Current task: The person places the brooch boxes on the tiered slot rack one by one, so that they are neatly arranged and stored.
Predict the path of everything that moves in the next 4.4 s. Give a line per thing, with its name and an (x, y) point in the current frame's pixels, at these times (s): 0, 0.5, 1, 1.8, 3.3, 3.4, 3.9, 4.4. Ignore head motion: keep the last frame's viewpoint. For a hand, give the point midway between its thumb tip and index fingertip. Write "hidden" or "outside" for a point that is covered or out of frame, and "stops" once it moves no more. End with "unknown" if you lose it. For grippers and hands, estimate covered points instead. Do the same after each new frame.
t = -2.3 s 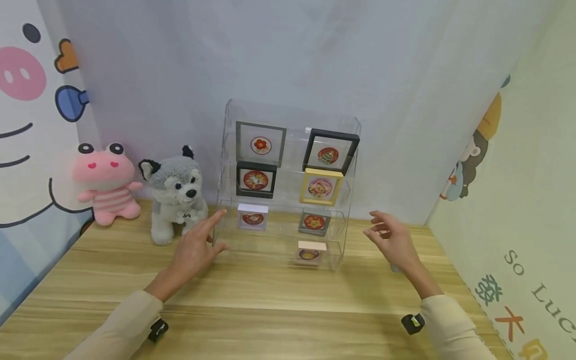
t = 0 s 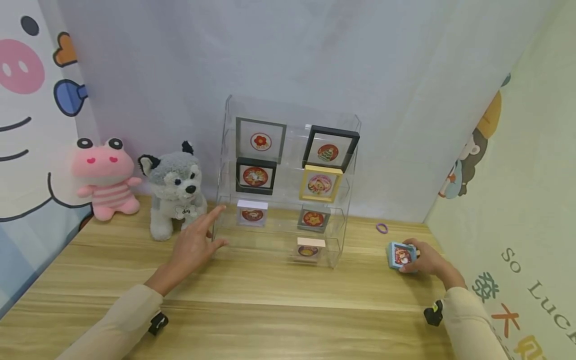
light blue brooch box: (402, 256) (402, 252) (400, 252) (394, 237) (287, 229) (281, 232) (257, 238) (247, 242)
right hand: (392, 252) (391, 249) (391, 249) (389, 235) (288, 228) (281, 230) (258, 237) (250, 239)

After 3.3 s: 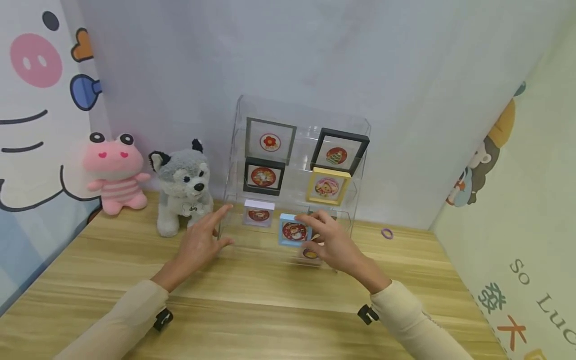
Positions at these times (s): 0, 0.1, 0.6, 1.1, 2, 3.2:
light blue brooch box: (294, 231) (288, 233) (263, 238) (253, 242) stops
right hand: (294, 229) (287, 231) (264, 237) (256, 239) (259, 237) (261, 235)

